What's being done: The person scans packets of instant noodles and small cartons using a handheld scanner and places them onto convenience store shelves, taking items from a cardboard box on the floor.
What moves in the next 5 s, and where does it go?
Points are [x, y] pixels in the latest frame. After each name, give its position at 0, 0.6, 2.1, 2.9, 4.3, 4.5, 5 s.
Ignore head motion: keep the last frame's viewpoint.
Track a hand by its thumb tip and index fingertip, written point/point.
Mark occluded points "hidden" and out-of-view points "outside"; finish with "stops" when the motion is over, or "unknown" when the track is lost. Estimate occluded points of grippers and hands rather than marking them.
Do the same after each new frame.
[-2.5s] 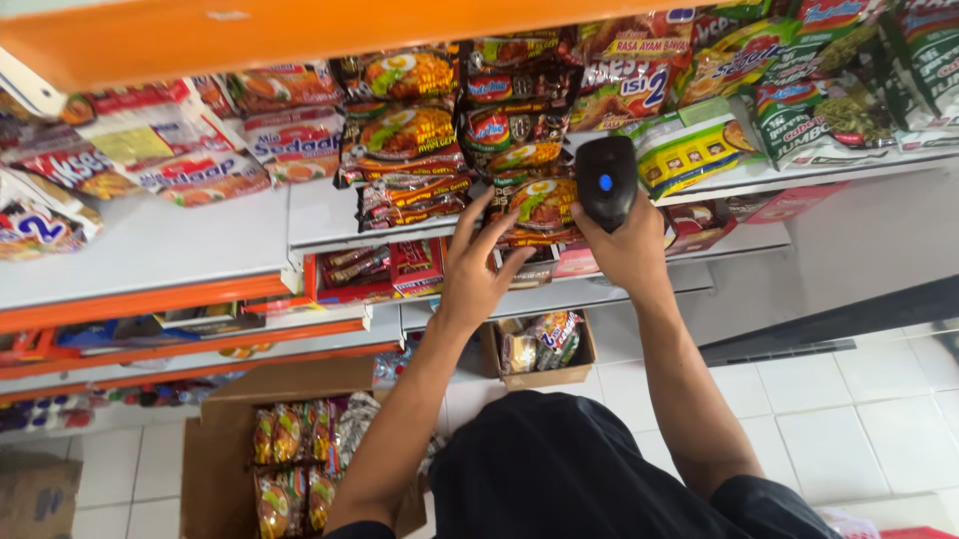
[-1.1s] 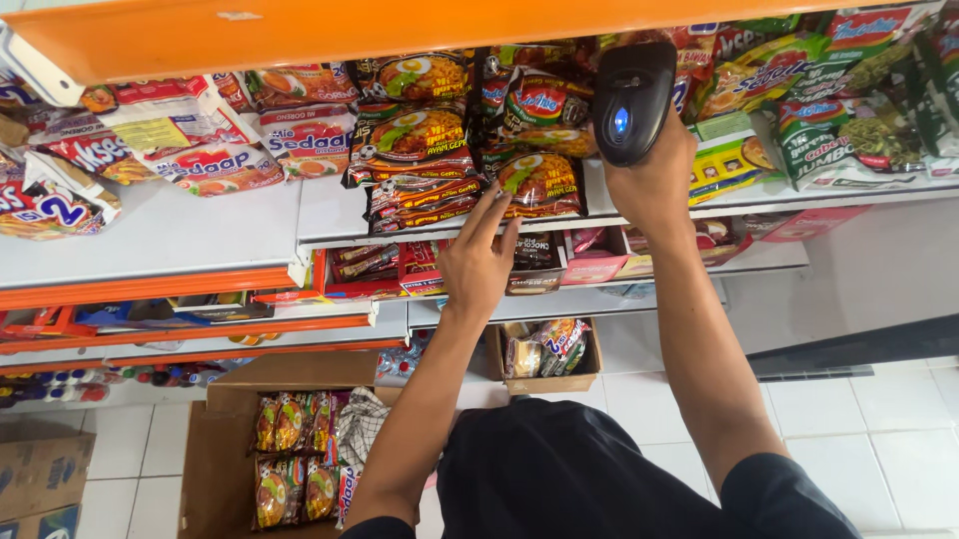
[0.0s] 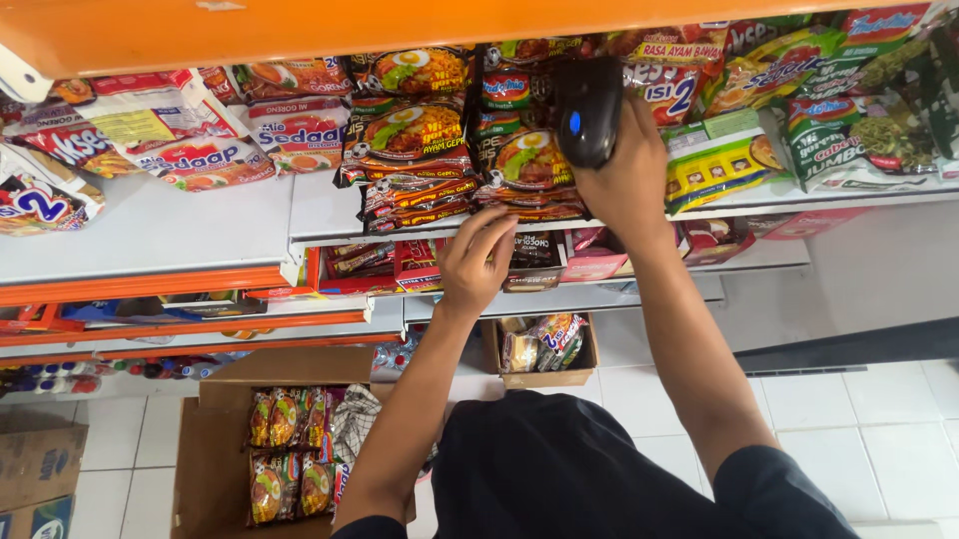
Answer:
black handheld barcode scanner: [589, 112] [551, 194] [363, 435] [320, 415] [341, 427] [342, 437] [417, 373]
dark Indomie noodle packet: hidden hidden [279, 467] [276, 483] [283, 402] [288, 398] [337, 367]
left hand: [510, 225]/[510, 215] [503, 227]/[510, 213] [323, 464]/[277, 451] [273, 474]/[315, 462] [288, 422]/[287, 403] [292, 418]/[290, 398] [356, 393]/[329, 360]
right hand: [568, 136]/[599, 107] [557, 218]/[573, 145] [351, 447]/[360, 447] [312, 451]/[312, 414] [335, 464]/[343, 444] [336, 472]/[346, 455] [391, 398]/[397, 364]

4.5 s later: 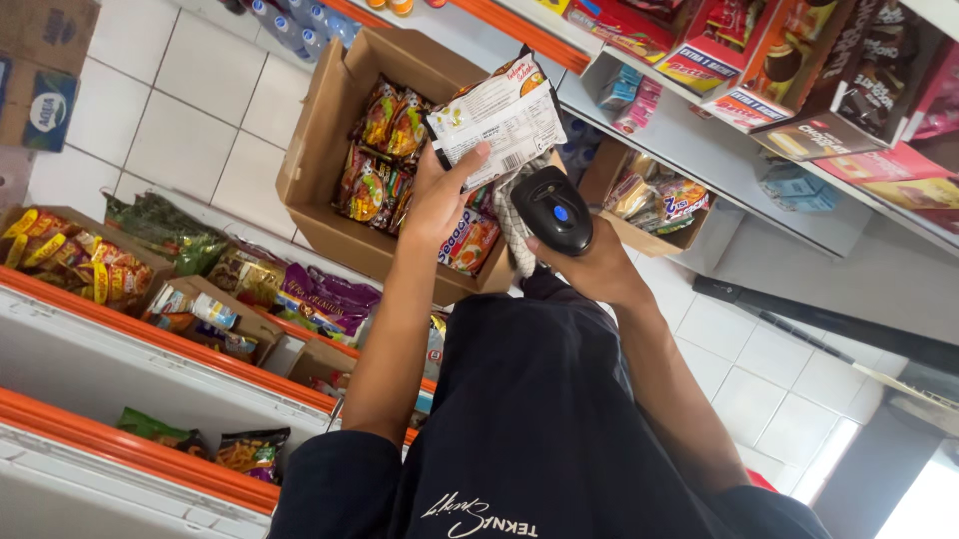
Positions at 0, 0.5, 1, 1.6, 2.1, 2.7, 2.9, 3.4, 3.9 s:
black handheld barcode scanner: [551, 211] [720, 198] outside outside outside outside outside outside outside
dark Indomie noodle packet: [498, 123] [671, 135] outside outside outside outside outside outside outside
left hand: [483, 151]/[474, 121] [647, 180]/[623, 112] [924, 296]/outside outside outside outside outside outside outside
right hand: [532, 246]/[540, 232] [668, 207]/[696, 171] outside outside outside outside outside outside outside

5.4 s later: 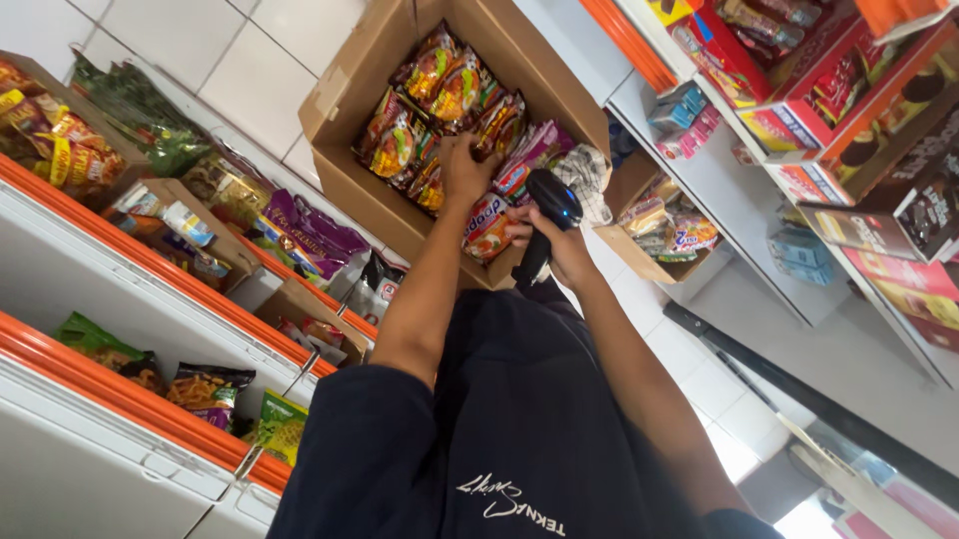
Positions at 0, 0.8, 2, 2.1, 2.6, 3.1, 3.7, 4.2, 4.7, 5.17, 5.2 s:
black handheld barcode scanner: [550, 210] [612, 179] [667, 260] [670, 267] [837, 342] outside outside outside outside [824, 288] [786, 268]
dark Indomie noodle packet: [439, 177] [536, 171] [630, 152] [633, 152] [785, 256] outside outside outside stops
left hand: [497, 158]/[474, 144] [503, 208]/[520, 171] [617, 174]/[620, 140] [620, 177]/[626, 146] [758, 344]/[801, 284] outside outside outside outside [786, 273]/[800, 265] [752, 265]/[762, 257]
right hand: [535, 211]/[518, 211] [581, 189]/[584, 163] [638, 281]/[651, 259] [641, 287]/[659, 263] [782, 352]/[816, 294] outside outside outside outside [794, 281]/[849, 263] [752, 273]/[792, 251]

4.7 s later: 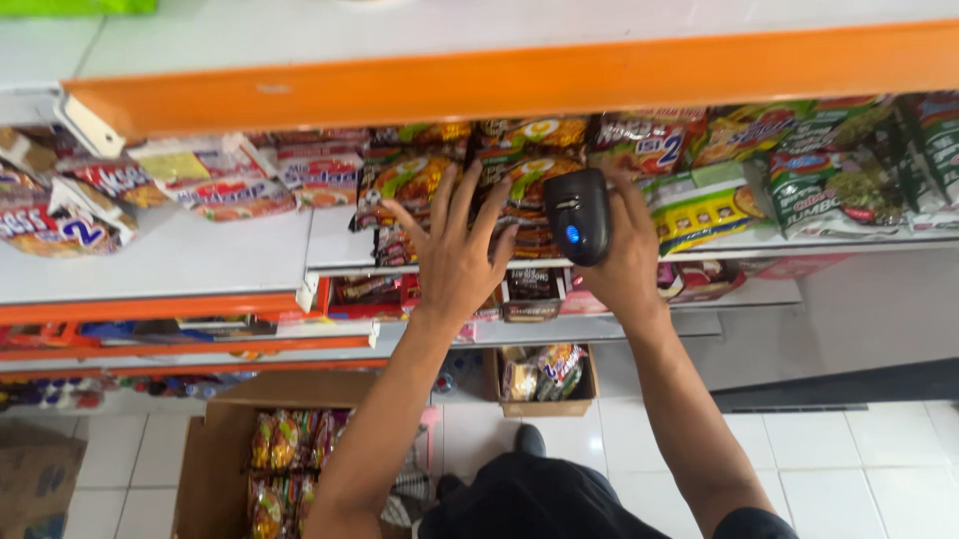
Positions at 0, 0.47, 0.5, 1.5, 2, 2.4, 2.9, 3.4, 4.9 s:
black handheld barcode scanner: [577, 216] [439, 370] [423, 377] [386, 449] [369, 436] [368, 407] [381, 399] [359, 459] [560, 294]
dark Indomie noodle packet: hidden hidden hidden [339, 478] [283, 476] [304, 454] [324, 445] [309, 429] [439, 302]
left hand: [512, 229]/[508, 186] [395, 389]/[393, 380] [386, 401]/[384, 392] [363, 471]/[338, 474] [306, 489]/[277, 468] [305, 484]/[253, 472] [321, 473]/[319, 451] [315, 456]/[309, 439] [419, 348]/[394, 320]
right hand: [570, 234]/[592, 187] [423, 383]/[431, 348] [409, 398]/[415, 366] [373, 465]/[379, 454] [359, 441]/[364, 445] [356, 439]/[364, 414] [365, 431]/[373, 405] [353, 492]/[366, 479] [515, 319]/[537, 284]

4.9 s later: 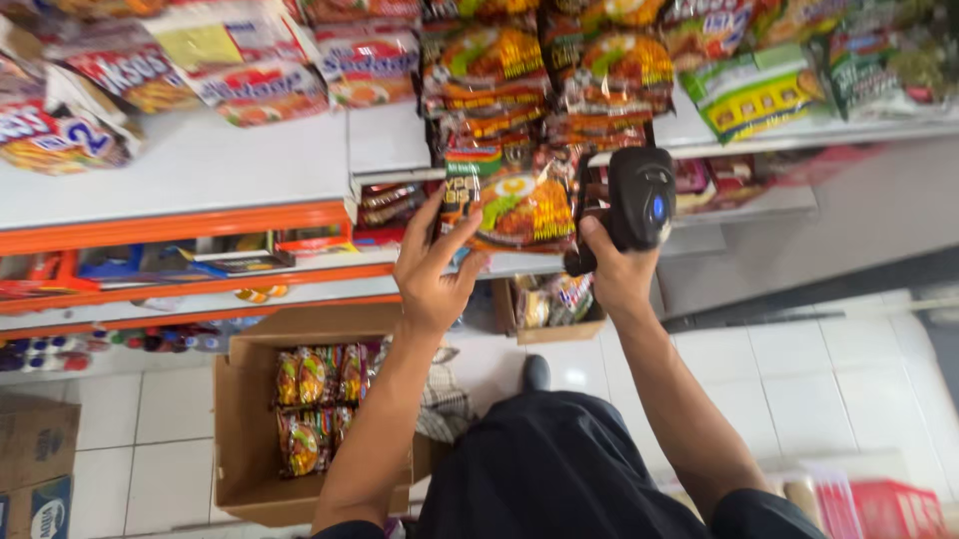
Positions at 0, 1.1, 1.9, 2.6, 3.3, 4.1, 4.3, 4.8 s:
black handheld barcode scanner: [637, 199] [524, 227] [436, 374] [422, 374] [432, 324] [424, 370] [422, 374] [513, 317]
dark Indomie noodle packet: [512, 202] [641, 89] hidden hidden hidden hidden hidden hidden
dark Indomie noodle packet: hidden hidden [357, 366] [328, 366] [383, 351] [361, 341] [366, 337] [446, 305]
left hand: [491, 251]/[475, 215] [447, 192]/[417, 166] [368, 384]/[346, 390] [339, 390]/[326, 393] [349, 394]/[337, 382] [361, 366]/[361, 351] [368, 364]/[365, 348] [456, 343]/[447, 327]
right hand: [586, 225]/[608, 190] [503, 228]/[515, 179] [427, 385]/[430, 389] [412, 388]/[412, 383] [412, 345]/[418, 321] [417, 398]/[419, 374] [416, 404]/[416, 383] [479, 346]/[488, 316]

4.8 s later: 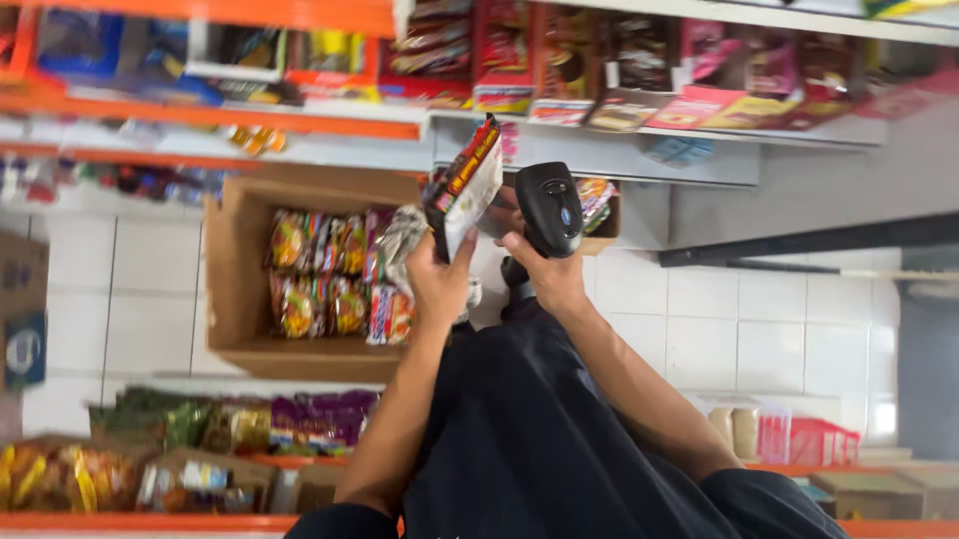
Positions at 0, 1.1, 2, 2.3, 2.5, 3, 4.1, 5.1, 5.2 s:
black handheld barcode scanner: [548, 210] outside outside [733, 122] [527, 181] [445, 253] [425, 270] [514, 194] [531, 192]
dark Indomie noodle packet: [466, 187] outside outside outside hidden hidden hidden hidden hidden
dark Indomie noodle packet: hidden hidden hidden hidden hidden [374, 234] [350, 242] [448, 212] [458, 209]
left hand: [476, 233]/[465, 214] outside outside [650, 47]/[654, 21] [491, 188]/[489, 177] [383, 279]/[367, 273] [344, 263]/[340, 261] [403, 228]/[405, 218] [414, 224]/[417, 218]
right hand: [506, 239]/[517, 205] outside outside [688, 120]/[736, 62] [528, 218]/[522, 172] [436, 272]/[429, 261] [413, 284]/[415, 274] [484, 217]/[495, 195] [501, 214]/[512, 196]

